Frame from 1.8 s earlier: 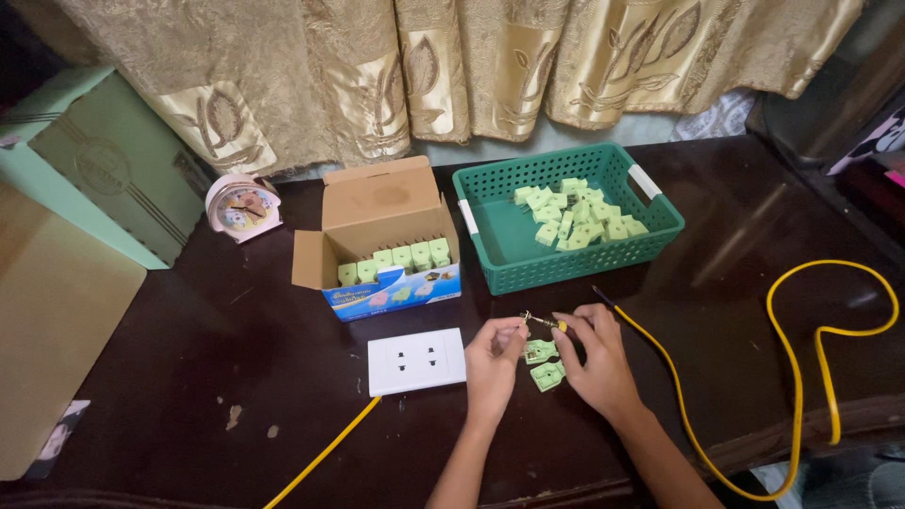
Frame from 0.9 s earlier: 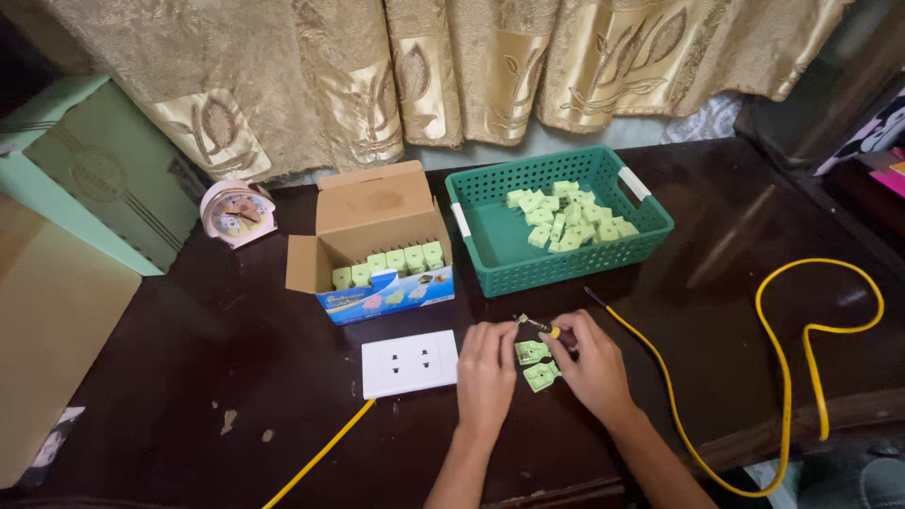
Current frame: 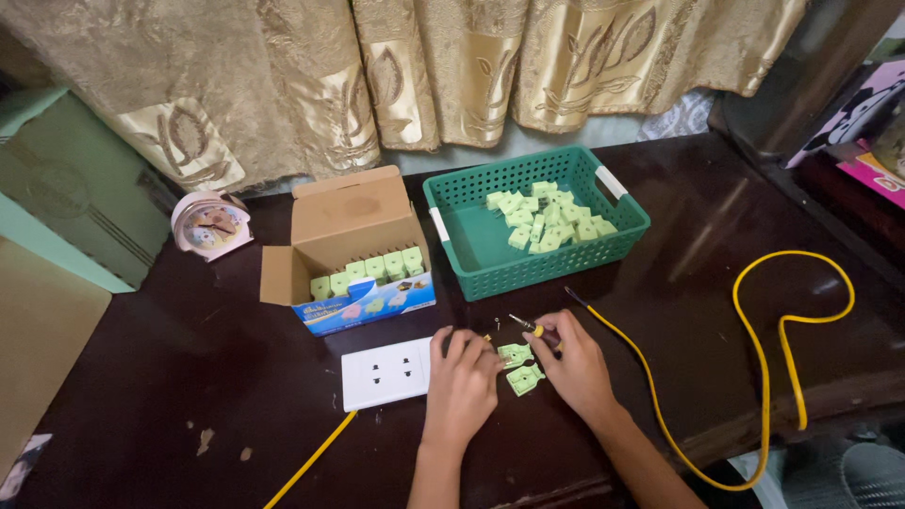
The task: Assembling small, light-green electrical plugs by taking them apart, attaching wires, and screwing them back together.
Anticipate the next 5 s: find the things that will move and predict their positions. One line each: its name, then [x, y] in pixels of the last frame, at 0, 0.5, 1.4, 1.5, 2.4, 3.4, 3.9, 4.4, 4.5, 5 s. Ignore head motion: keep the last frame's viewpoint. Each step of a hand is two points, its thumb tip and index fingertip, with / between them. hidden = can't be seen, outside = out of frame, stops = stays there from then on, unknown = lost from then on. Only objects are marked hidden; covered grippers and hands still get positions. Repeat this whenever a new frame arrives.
screwdriver with maroon and yellow handle: [539, 331] [540, 331] [531, 339] [530, 338] [527, 334] [527, 337] [529, 345] [529, 348] [529, 346] [528, 335]
brass plug prong: [503, 362] [498, 357] [496, 327] stops
left hand: [497, 362]/[497, 362] [483, 355]/[490, 362] [493, 334]/[491, 324] [493, 334]/[495, 330] [491, 334]/[493, 334] [489, 338]/[490, 340] [491, 337]/[493, 347] [491, 341]/[492, 349] [493, 339]/[492, 349] [489, 337]/[489, 341]
right hand: [530, 338]/[540, 331] [529, 339]/[540, 329] [525, 347]/[523, 335] [525, 346]/[523, 335] [523, 344]/[522, 330] [520, 347]/[524, 329] [521, 353]/[527, 342] [522, 349]/[528, 343] [523, 349]/[529, 342] [524, 344]/[521, 325]

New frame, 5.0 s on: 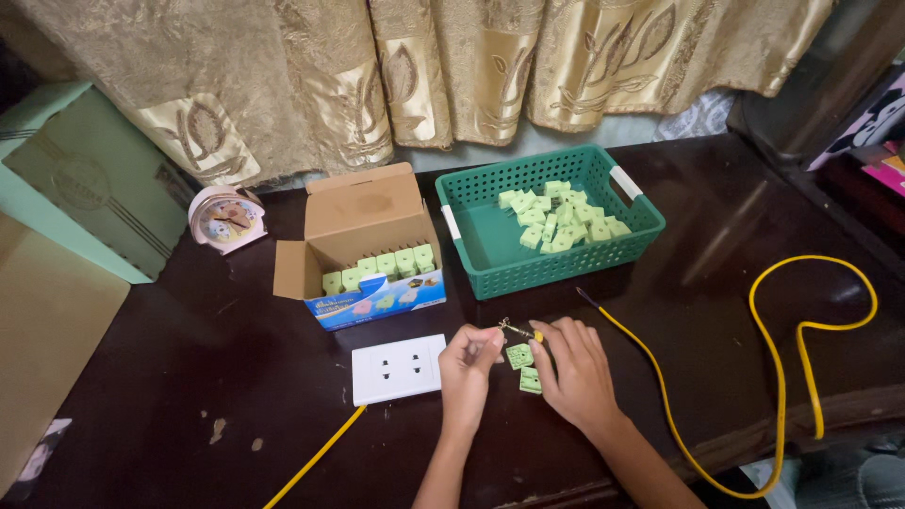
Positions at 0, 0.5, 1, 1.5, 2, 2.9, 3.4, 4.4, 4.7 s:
screwdriver with maroon and yellow handle: [537, 335] [538, 337] [538, 334] [532, 345] [536, 345] [470, 396] [441, 410] [515, 267] [518, 241]
brass plug prong: [502, 325] [503, 325] [500, 325] [503, 325] [501, 319] [503, 319] [503, 319] [507, 306] [504, 308]
left hand: [499, 336]/[499, 340] [500, 335]/[501, 340] [497, 335]/[499, 339] [499, 336]/[500, 340] [497, 329]/[500, 334] [500, 327]/[504, 332] [500, 328]/[503, 331] [505, 315]/[508, 318] [504, 317]/[502, 321]
right hand: [534, 344]/[531, 325] [530, 343]/[540, 336] [533, 343]/[532, 321] [533, 342]/[538, 335] [530, 333]/[531, 317] [533, 331]/[534, 310] [532, 331]/[536, 314] [537, 324]/[539, 310] [533, 328]/[540, 303]

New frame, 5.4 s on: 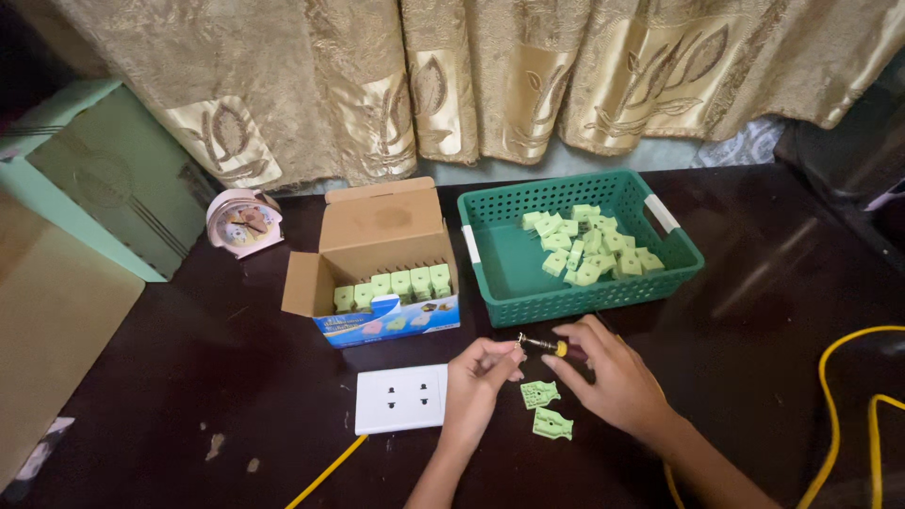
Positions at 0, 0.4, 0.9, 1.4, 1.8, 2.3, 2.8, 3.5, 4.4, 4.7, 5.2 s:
screwdriver with maroon and yellow handle: [561, 349] [564, 352] [650, 330] [669, 340] stops
brass plug prong: hidden hidden hidden hidden hidden hidden hidden [507, 371] [528, 365] [526, 364] [526, 380]
brass plug prong: [520, 339] [522, 340] [518, 342] [525, 347] [528, 350] [531, 353] [533, 356] [530, 360] [523, 378] [523, 379] [528, 390]
left hand: [518, 352]/[518, 355] [519, 354]/[520, 352] [514, 351]/[513, 354] [520, 358]/[517, 355] [519, 357]/[514, 339] [523, 361]/[517, 338] [525, 363]/[522, 343] [500, 375]/[495, 372] [518, 365]/[515, 354] [515, 364]/[513, 357] [511, 382]/[522, 382]
right hand: [549, 363]/[556, 337] [556, 359]/[552, 341] [633, 332]/[654, 330] [620, 340]/[633, 343] [581, 346]/[567, 356] [564, 360]/[573, 376] [560, 359]/[575, 378] [570, 359]/[587, 375] [563, 373]/[576, 384] [564, 371]/[579, 387] [563, 381]/[575, 396]

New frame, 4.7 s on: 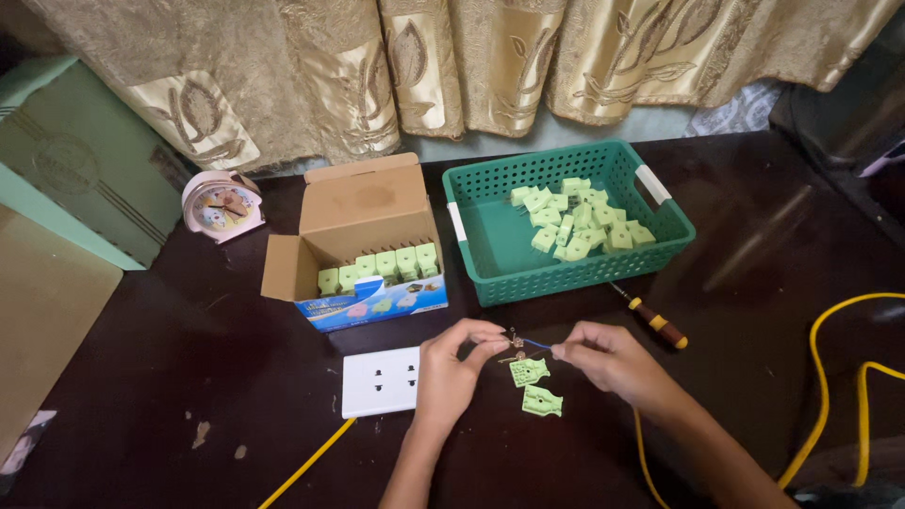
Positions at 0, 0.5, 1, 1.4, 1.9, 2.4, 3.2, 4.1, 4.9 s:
brass plug prong: [515, 342] [516, 358] [516, 364] [515, 364] [513, 359] [509, 355] stops
brass plug prong: [513, 356] [519, 368] [517, 374] [516, 374] [513, 369] [509, 365] stops
left hand: [503, 342]/[502, 336] [501, 360]/[511, 360] [496, 370]/[501, 377] [498, 375]/[501, 379] [500, 366]/[511, 366] [487, 371]/[504, 374] [483, 374]/[504, 370] [534, 417]/[550, 402] [532, 416]/[532, 382]
right hand: [554, 348]/[569, 363] [554, 358]/[566, 372] [550, 363]/[565, 374] [550, 364]/[563, 374] [548, 359]/[565, 373] [536, 371]/[535, 357] [545, 359]/[535, 358] stops

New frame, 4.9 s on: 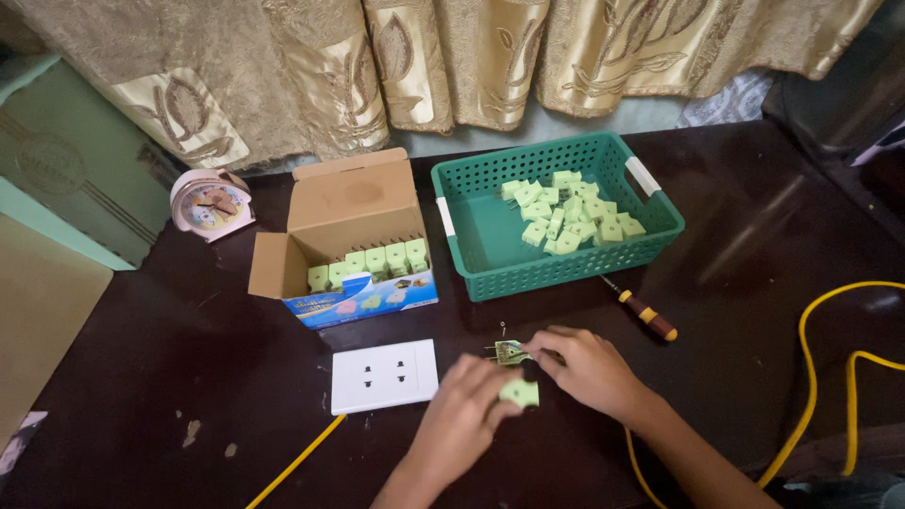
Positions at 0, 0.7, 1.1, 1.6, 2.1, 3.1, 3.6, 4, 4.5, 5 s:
yellow cable with stripped end: [810, 363] [812, 365] [810, 362] [814, 365] [815, 367] [815, 365] [812, 363] [811, 362] [802, 361] [791, 361]
light-green plug base half: [512, 352] [516, 356] [518, 354] [523, 331] [540, 315] [524, 320] [535, 303] [514, 295] [499, 298] [499, 299]
light-green plug cover half: [519, 393] [515, 352] [518, 351] [522, 327] [540, 312] [524, 316] [535, 299] [511, 294] [497, 297] [498, 296]
brass plug prong: [496, 348] hidden hidden hidden [525, 299] [515, 297] [531, 278] [510, 272] [494, 277] [497, 277]
brass plug prong: [496, 358] hidden hidden hidden [519, 304] [520, 290] [521, 282] [506, 275] [487, 280] [491, 278]
left hand: [524, 408]/[524, 375] [515, 364]/[514, 345] [500, 358]/[506, 345] [513, 338]/[512, 305] [490, 332]/[497, 327] [525, 321]/[508, 308] [541, 328]/[538, 296] [517, 315]/[514, 293] [501, 310]/[502, 300] [502, 310]/[501, 299]
right hand: [536, 355]/[528, 353] [542, 355]/[550, 348] [535, 365]/[521, 348] [528, 342]/[535, 335] [545, 326]/[548, 320] [537, 326]/[527, 346] [548, 313]/[534, 304] [519, 339]/[519, 290] [518, 326]/[519, 316] [514, 333]/[517, 334]

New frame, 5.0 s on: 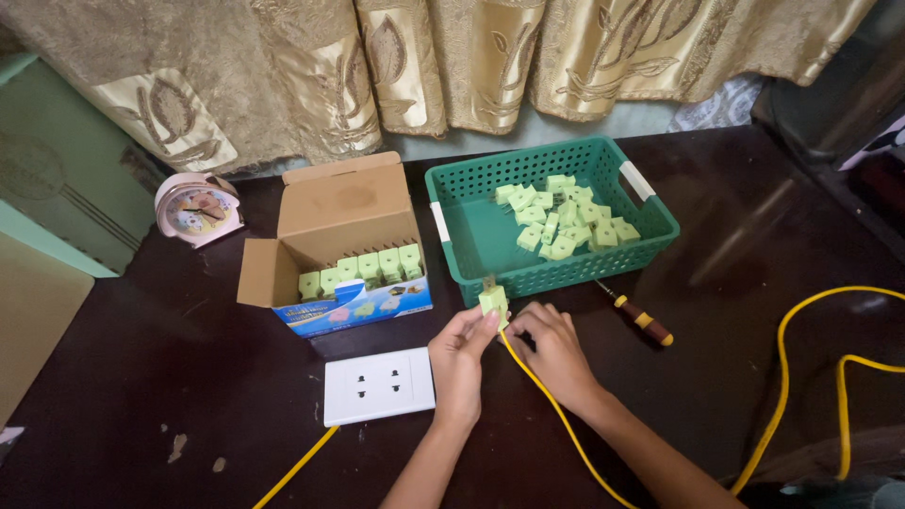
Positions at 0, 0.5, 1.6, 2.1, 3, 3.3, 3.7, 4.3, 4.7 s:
screwdriver with maroon and yellow handle: [638, 315] [638, 315] [603, 318] [541, 327] [545, 329] stops
light-green plug base half: [493, 305] [511, 313] [497, 305] [497, 304] [509, 312] stops
light-green plug cover half: [492, 303] [510, 310] [495, 304] [495, 303] [506, 310] stops
brass plug prong: [491, 283] [511, 289] [494, 282] [497, 283] [518, 295] stops
brass plug prong: [485, 284] [502, 292] [485, 285] [488, 286] hidden hidden hidden hidden hidden
small silver screw: hidden [516, 315] [498, 307] [498, 307] hidden hidden hidden hidden hidden
left hand: [496, 317]/[495, 305] [511, 322]/[515, 316] [494, 315]/[502, 306] [496, 315]/[499, 303] [507, 325]/[507, 321] [508, 326]/[508, 322] [509, 327]/[510, 320] [512, 323]/[508, 315] [510, 323]/[507, 314]
right hand: [508, 339]/[511, 341] [527, 317]/[529, 315] [604, 325]/[614, 315] [539, 334]/[532, 327] [546, 329]/[551, 343] [530, 350]/[557, 336] [544, 328]/[552, 351] [545, 321]/[556, 355] [538, 338]/[545, 342]

